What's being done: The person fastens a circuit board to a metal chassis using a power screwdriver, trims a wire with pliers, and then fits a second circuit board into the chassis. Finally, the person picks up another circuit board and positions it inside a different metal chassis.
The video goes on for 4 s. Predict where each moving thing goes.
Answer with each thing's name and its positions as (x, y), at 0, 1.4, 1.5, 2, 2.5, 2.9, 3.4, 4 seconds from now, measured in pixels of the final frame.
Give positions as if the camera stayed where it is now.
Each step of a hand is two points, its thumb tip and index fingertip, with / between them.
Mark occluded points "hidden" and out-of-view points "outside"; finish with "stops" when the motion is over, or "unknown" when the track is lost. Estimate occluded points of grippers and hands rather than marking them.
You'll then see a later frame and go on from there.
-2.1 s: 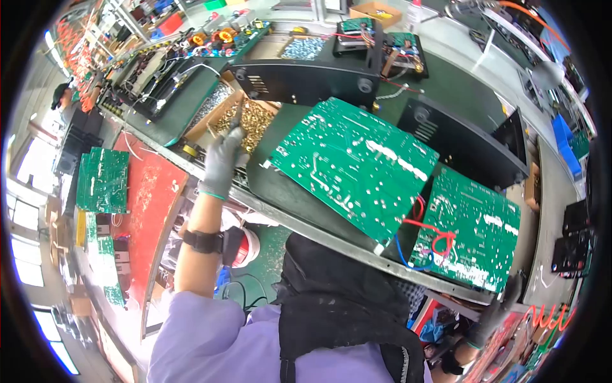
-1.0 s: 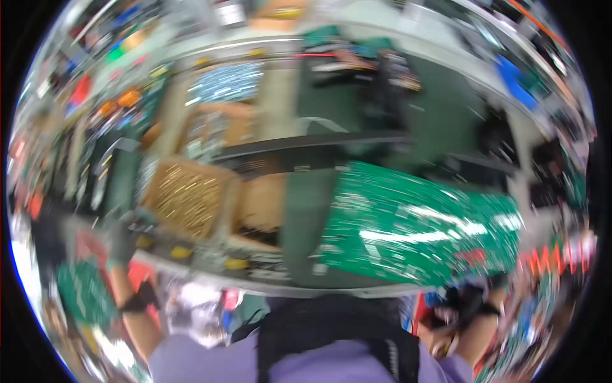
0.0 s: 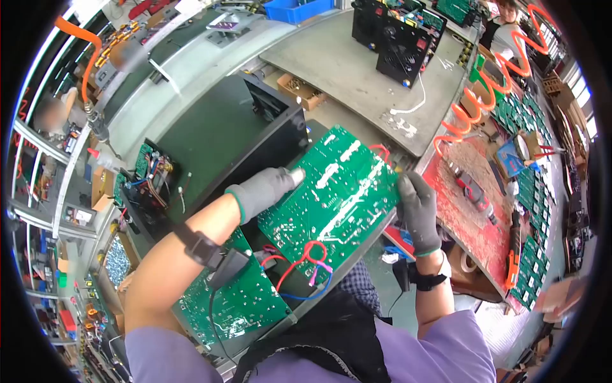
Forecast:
green circuit board: (330, 201) (241, 52) (249, 44) (177, 105) (237, 128) (201, 137) stops
green circuit board: (232, 304) (232, 304) (232, 304) (232, 304) (232, 304) (232, 304) (254, 263) (99, 314)
left hand: (303, 176)/(297, 182) (169, 71)/(174, 56) (153, 41)/(156, 41) (153, 65)/(145, 74) (213, 102)/(206, 108) (136, 189)/(143, 173) (226, 313)/(206, 287) outside/(106, 362)
right hand: (401, 178)/(395, 181) outside outside (234, 80)/(238, 80) (273, 113)/(275, 106) (266, 201)/(265, 184) (293, 230)/(283, 211) (58, 262)/(38, 241)

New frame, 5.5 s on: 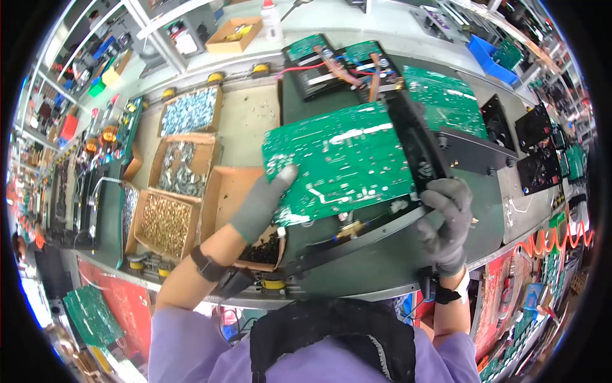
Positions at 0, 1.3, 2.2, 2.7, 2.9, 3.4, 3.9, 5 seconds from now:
green circuit board: (339, 163) (357, 161) (357, 161) (357, 161) (357, 161) (357, 161) (357, 161) (366, 177)
black L-shaped metal chassis: (373, 230) (393, 221) stops
red and silver power screwdriver: (507, 299) (509, 291) (503, 301) (420, 300) (416, 303) (410, 306) (433, 303) (401, 328)
left hand: (293, 165)/(301, 167) (242, 236)/(248, 232) (391, 264)/(396, 258) (376, 261)/(382, 254) (386, 270)/(384, 265) (399, 262)/(398, 265) (343, 346)/(332, 343) (361, 192)/(360, 173)
right hand: (416, 219)/(428, 197) (504, 295)/(517, 288) (507, 296)/(511, 287) (415, 319)/(431, 297) (406, 323)/(420, 302) (402, 325)/(414, 306) (435, 324)/(423, 301) (388, 363)/(397, 328)

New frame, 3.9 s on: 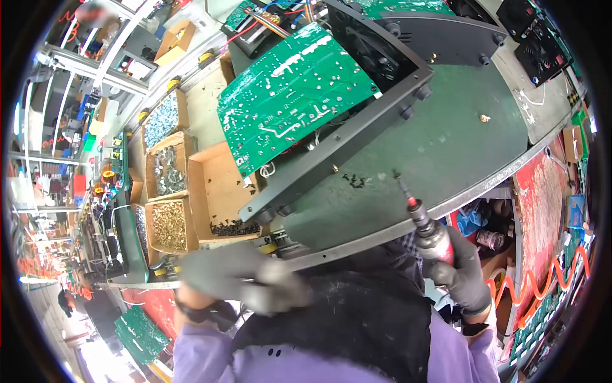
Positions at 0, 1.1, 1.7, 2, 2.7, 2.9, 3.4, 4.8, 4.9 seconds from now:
green circuit board: (292, 96) (290, 105) (293, 109) (292, 108) (294, 108) stops
red and silver power screwdriver: (432, 239) (394, 278) (364, 282) (360, 282) (365, 282) (360, 284) (415, 250) (471, 225) (471, 225)
left hand: (281, 305)/(286, 304) (251, 119)/(269, 103) (253, 137)/(276, 122) (251, 138)/(274, 120) (254, 138)/(269, 118) (256, 139)/(272, 118) (181, 184)/(203, 167) (436, 152)/(438, 166) (436, 150)/(438, 166)
right hand: (433, 270)/(423, 238) (376, 329)/(391, 279) (349, 321)/(372, 275) (344, 320)/(369, 272) (347, 330)/(379, 283) (342, 323)/(378, 279) (399, 284)/(431, 242) (459, 266)/(475, 210) (460, 266)/(476, 210)

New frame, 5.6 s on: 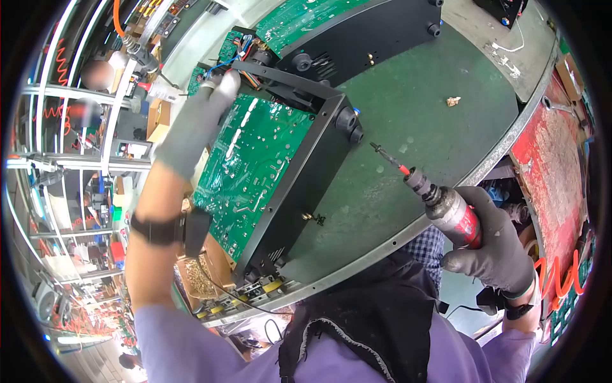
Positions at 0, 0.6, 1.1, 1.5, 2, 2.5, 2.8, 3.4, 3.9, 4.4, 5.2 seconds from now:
green circuit board: (249, 172) (234, 165) (231, 166) (245, 167) (259, 167) (264, 169) (263, 169) (270, 168) (180, 228) stops
black L-shaped metal chassis: (301, 187) (290, 192) (286, 193) (299, 196) (307, 195) (312, 194) (312, 194) (318, 195) (218, 252) stops
red and silver power screwdriver: (451, 214) (433, 197) (432, 200) (423, 196) (423, 191) (423, 190) (423, 192) (428, 176) (382, 230) (400, 242) (386, 239)
left hand: (232, 80)/(229, 85) (228, 64)/(238, 75) (227, 70)/(235, 77) (228, 67)/(235, 71) (236, 62)/(244, 72) (235, 68)/(242, 77) (232, 67)/(240, 77) (238, 70)/(251, 73) (290, 328)/(299, 309) (330, 270)/(328, 258) (319, 225)/(314, 209)
right hand: (437, 276)/(454, 193) (424, 250)/(439, 185) (423, 255)/(437, 188) (414, 250)/(434, 182) (411, 240)/(437, 179) (409, 238)/(435, 175) (408, 241)/(433, 175) (424, 235)/(442, 153) (395, 261)/(385, 210) (402, 280)/(403, 219) (382, 275)/(389, 215)

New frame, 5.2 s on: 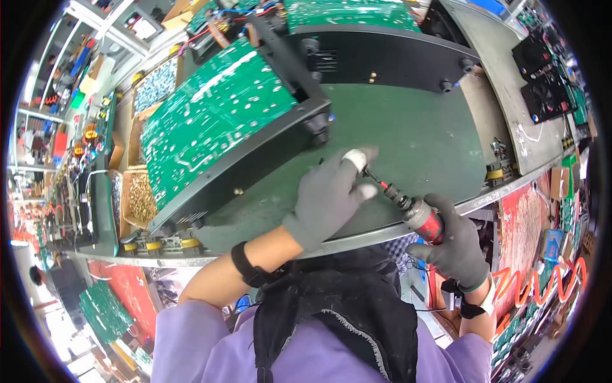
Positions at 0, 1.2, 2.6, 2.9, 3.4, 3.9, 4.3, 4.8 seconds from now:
green circuit board: (352, 13) (352, 13) (352, 13) (352, 13) (352, 13) (340, 15) (333, 26) (322, 33)
black L-shaped metal chassis: (387, 57) (387, 57) (387, 57) (387, 57) (447, 76) (449, 103) stops
red and silver power screwdriver: (422, 218) (448, 200) (453, 199) (481, 195) (513, 206) (517, 178) (518, 168) (520, 175)
left hand: (368, 181)/(371, 163) (403, 124)/(408, 117) (422, 109)/(425, 104) (401, 69)/(394, 63) (450, 89)/(410, 65) outside outside/(338, 1) outside
right hand: (406, 252)/(432, 198) (433, 226)/(457, 186) (470, 222)/(434, 205) (494, 222)/(461, 188) (530, 229)/(496, 198) (534, 193)/(504, 175) (534, 178)/(504, 170) (536, 190)/(506, 174)

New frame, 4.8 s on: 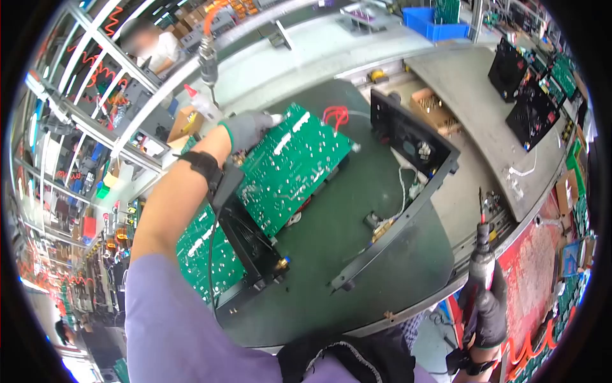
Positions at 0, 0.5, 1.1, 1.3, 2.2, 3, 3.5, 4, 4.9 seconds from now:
green circuit board: (292, 168) (288, 170) (288, 170) (288, 170) (288, 170) (298, 165) (303, 168) (353, 177) (351, 182)
red and silver power screwdriver: (481, 270) (489, 305) (457, 303) (450, 301) (460, 294) (455, 307) (451, 320) (424, 329) (404, 325)
left hand: (281, 112)/(285, 123) (265, 122)/(272, 116) (298, 310)/(296, 295) (318, 282)/(295, 254) (300, 247)/(285, 232) (306, 199)/(322, 194) (309, 203)/(313, 189) (345, 226)/(350, 204) (348, 226)/(354, 205)
right hand: (486, 294)/(475, 262) (485, 339)/(484, 278) (453, 333)/(455, 287) (449, 334)/(447, 285) (463, 327)/(453, 277) (447, 341)/(450, 295) (443, 353)/(445, 308) (411, 358)/(424, 319) (388, 354)/(409, 313)

